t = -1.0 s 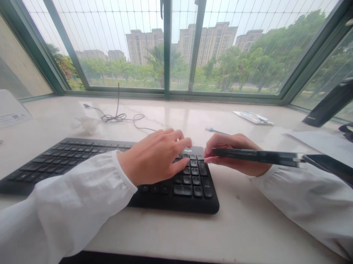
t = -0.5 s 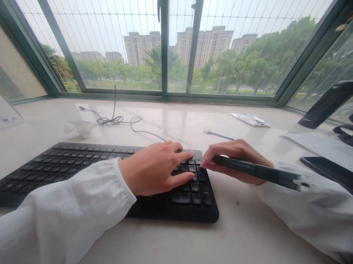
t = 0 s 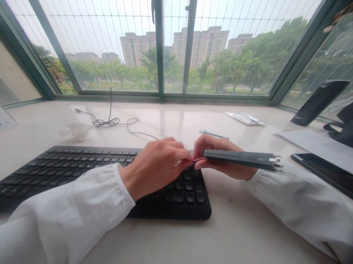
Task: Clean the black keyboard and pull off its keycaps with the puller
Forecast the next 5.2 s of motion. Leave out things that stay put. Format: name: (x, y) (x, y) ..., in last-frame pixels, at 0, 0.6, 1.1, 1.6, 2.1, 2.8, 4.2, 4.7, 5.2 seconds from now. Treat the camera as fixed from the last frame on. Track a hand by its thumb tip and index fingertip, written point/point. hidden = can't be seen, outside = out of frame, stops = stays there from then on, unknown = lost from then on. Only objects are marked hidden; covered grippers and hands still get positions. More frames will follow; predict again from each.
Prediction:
dark grey keycap puller: (238, 158) (227, 144) (236, 150) (235, 145) (241, 151) (241, 159) (198, 153) (186, 146) (195, 143)
left hand: (191, 162)/(192, 165) (194, 160)/(196, 166) (188, 159)/(187, 162) (181, 157)/(182, 159) (180, 157)/(181, 160) (180, 158)/(180, 160) (202, 168)/(207, 159) (191, 159)/(198, 150) (197, 157)/(199, 150)
right hand: (195, 167)/(198, 157) (198, 162)/(192, 148) (203, 168)/(201, 160) (201, 168)/(205, 159) (202, 168)/(209, 164) (196, 166)/(203, 165) (198, 168)/(193, 169) (194, 165)/(191, 165) (192, 166)/(192, 164)

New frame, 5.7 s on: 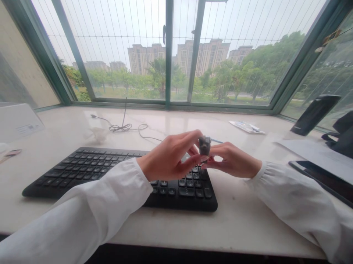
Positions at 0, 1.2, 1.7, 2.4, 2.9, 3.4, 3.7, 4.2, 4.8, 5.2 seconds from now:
dark grey keycap puller: (205, 147) (216, 154) (208, 143) (204, 141) (204, 138) (205, 138) (206, 139) (205, 138) (202, 137) (203, 136)
left hand: (206, 157)/(206, 153) (211, 164)/(213, 158) (205, 157)/(203, 153) (201, 163)/(203, 164) (197, 160)/(201, 165) (197, 160)/(201, 163) (199, 161)/(202, 163) (200, 157)/(199, 161) (198, 156)/(203, 159) (197, 156)/(201, 159)
right hand: (202, 167)/(201, 167) (205, 166)/(199, 164) (204, 166)/(200, 163) (206, 162)/(199, 160) (205, 159)/(203, 155) (206, 163)/(206, 162) (205, 163)/(203, 166) (203, 160)/(202, 163) stops

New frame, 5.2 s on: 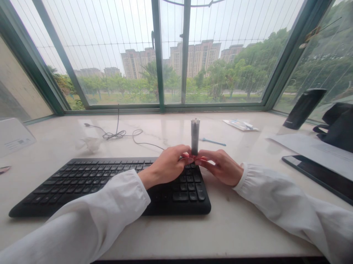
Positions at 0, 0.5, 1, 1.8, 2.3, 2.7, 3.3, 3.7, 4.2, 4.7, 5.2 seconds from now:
right hand: (196, 162)/(195, 164) (196, 160)/(196, 165) (195, 159)/(197, 164) (197, 161)/(195, 167) (196, 159)/(197, 166) (196, 157)/(199, 165) (196, 156)/(200, 165) (195, 156)/(198, 164) stops

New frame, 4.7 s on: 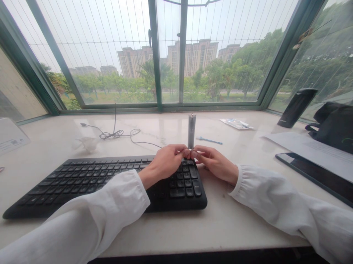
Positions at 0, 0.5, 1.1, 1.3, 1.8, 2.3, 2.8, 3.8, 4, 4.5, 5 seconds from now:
dark grey keycap puller: (191, 133) (191, 134) (196, 138) (205, 150) (215, 176) (204, 200) (198, 204) (203, 203) (208, 196) (205, 177) (202, 158)
left hand: (187, 152)/(189, 159) (188, 151)/(188, 159) (189, 153)/(192, 160) (190, 152)/(192, 160) (187, 162)/(190, 166) (185, 171)/(187, 162) (187, 187)/(187, 164) stops
right hand: (192, 153)/(192, 160) (190, 153)/(191, 160) (191, 157)/(194, 142) (189, 157)/(191, 149) (193, 163)/(193, 165) (196, 169)/(189, 173) (197, 170)/(189, 173) (199, 168)/(194, 173) (198, 168)/(195, 171) (192, 161)/(194, 167) (184, 155)/(184, 143)

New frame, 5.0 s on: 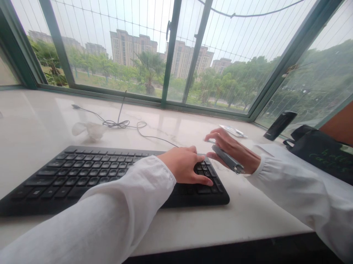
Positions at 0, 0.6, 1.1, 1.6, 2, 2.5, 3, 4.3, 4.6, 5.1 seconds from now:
dark grey keycap puller: (226, 158) (231, 143) (222, 137) (219, 135) (220, 135) (218, 135) (217, 136) (230, 120) (234, 119) (236, 120)
small black keycap: hidden hidden hidden hidden hidden hidden (207, 163) (219, 150) (221, 150) (223, 149)
left hand: (217, 186)/(206, 162) (218, 186)/(202, 158) (217, 185)/(201, 160) (216, 185)/(201, 160) (216, 184)/(201, 160) (226, 201)/(202, 161) (226, 201)/(202, 161) (222, 199)/(203, 160) stops
right hand: (208, 154)/(206, 142) (207, 152)/(210, 152) (208, 149)/(210, 158) (205, 146)/(210, 158) (208, 144)/(207, 155) (208, 142)/(205, 155) (207, 141)/(204, 155) (225, 120)/(216, 134) (230, 117)/(221, 132) (233, 122)/(220, 136)

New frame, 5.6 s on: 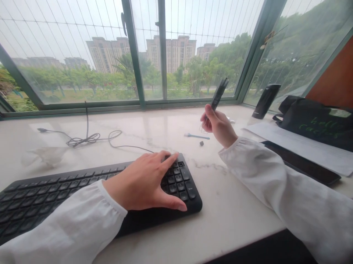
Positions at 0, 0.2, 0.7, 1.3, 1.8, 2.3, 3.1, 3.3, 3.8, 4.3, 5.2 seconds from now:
dark grey keycap puller: (217, 98) (217, 98) (212, 119) (214, 138) (208, 146) (212, 148) (211, 145) (211, 141) (211, 134) (224, 133) (208, 136)
small black keycap: (201, 144) (201, 144) (201, 144) (199, 144) (179, 160) (178, 161) (177, 164) (179, 163) (182, 158) (177, 148) (172, 152)
left hand: (187, 211)/(181, 156) (185, 209)/(184, 162) (187, 195)/(184, 167) (169, 157)/(161, 165) (175, 165)/(173, 156) (177, 166)/(177, 161) (181, 166)/(178, 165) (182, 162)/(178, 161) (187, 158)/(183, 160) (177, 146)/(176, 152) (174, 156)/(173, 152)
right hand: (208, 103)/(203, 122) (208, 104)/(205, 122) (198, 130)/(203, 129) (201, 144)/(205, 136) (180, 161)/(190, 145) (184, 162)/(193, 145) (183, 152)/(194, 143) (183, 146)/(194, 140) (186, 139)/(195, 135) (188, 130)/(185, 138) (203, 134)/(204, 132)

